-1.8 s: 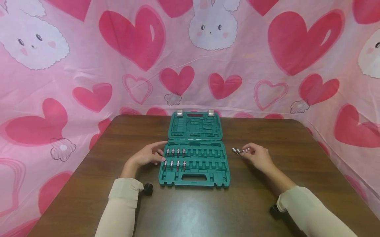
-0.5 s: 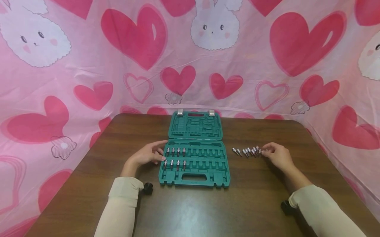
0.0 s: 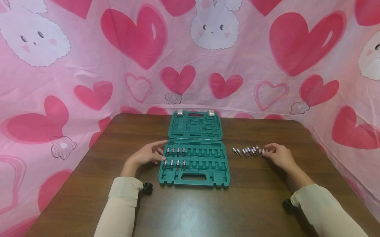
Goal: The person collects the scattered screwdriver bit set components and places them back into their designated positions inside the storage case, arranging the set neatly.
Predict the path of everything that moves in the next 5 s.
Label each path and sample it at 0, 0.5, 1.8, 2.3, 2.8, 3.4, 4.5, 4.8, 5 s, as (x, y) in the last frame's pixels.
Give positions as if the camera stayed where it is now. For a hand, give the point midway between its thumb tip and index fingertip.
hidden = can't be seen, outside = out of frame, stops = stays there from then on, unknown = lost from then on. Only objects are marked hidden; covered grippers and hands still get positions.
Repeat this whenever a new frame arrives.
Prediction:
chrome screwdriver bit socket: (266, 152) (267, 152) (260, 149) (250, 147) (240, 147) (232, 148) (220, 149) (218, 149) (216, 149)
right hand: (266, 152) (267, 154) (262, 151) (252, 148) (241, 149) (232, 149) (220, 151) (217, 150) (215, 150)

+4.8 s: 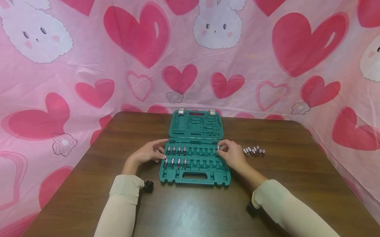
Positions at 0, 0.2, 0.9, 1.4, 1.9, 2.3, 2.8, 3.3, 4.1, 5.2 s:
chrome screwdriver bit socket: (218, 148) (217, 148) (209, 148) (205, 146) (200, 145) (196, 146) (191, 148) stops
right hand: (218, 149) (216, 149) (209, 148) (204, 147) (199, 146) (195, 147) (190, 149) stops

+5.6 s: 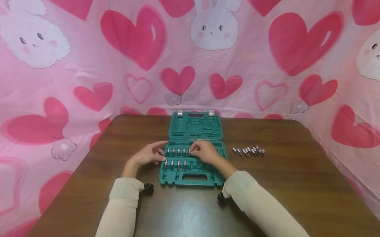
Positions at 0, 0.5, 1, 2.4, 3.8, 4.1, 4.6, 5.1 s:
right hand: (190, 153) (194, 153) (205, 154) (234, 152) (255, 154) (257, 152) (261, 150) (262, 151)

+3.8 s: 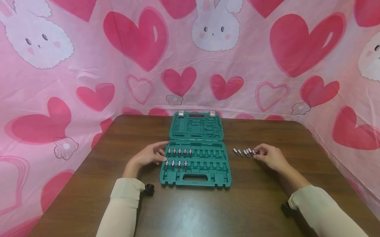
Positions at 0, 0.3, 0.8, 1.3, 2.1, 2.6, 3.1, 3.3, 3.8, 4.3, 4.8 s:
chrome screwdriver bit socket: hidden hidden hidden hidden (264, 152) (265, 153) (265, 152) (264, 152) (264, 152) (264, 148) (258, 146)
right hand: (256, 155) (258, 153) (261, 151) (263, 152) (266, 153) (267, 154) (267, 154) (267, 153) (268, 153) (266, 149) (260, 147)

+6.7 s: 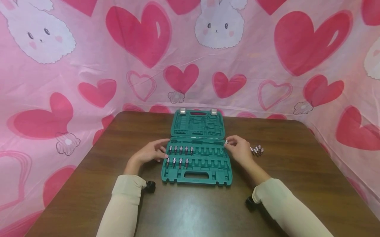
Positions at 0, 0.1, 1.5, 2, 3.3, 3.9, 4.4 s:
chrome screwdriver bit socket: (226, 143) (225, 143) (207, 145) (202, 148) (197, 149) stops
right hand: (226, 143) (225, 143) (207, 146) (202, 149) (197, 148) stops

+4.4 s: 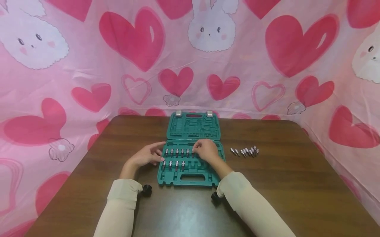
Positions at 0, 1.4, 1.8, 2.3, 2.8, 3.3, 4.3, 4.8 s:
right hand: (193, 150) (212, 151) (224, 150) (237, 148) (244, 149) (252, 150) (259, 153) (260, 154)

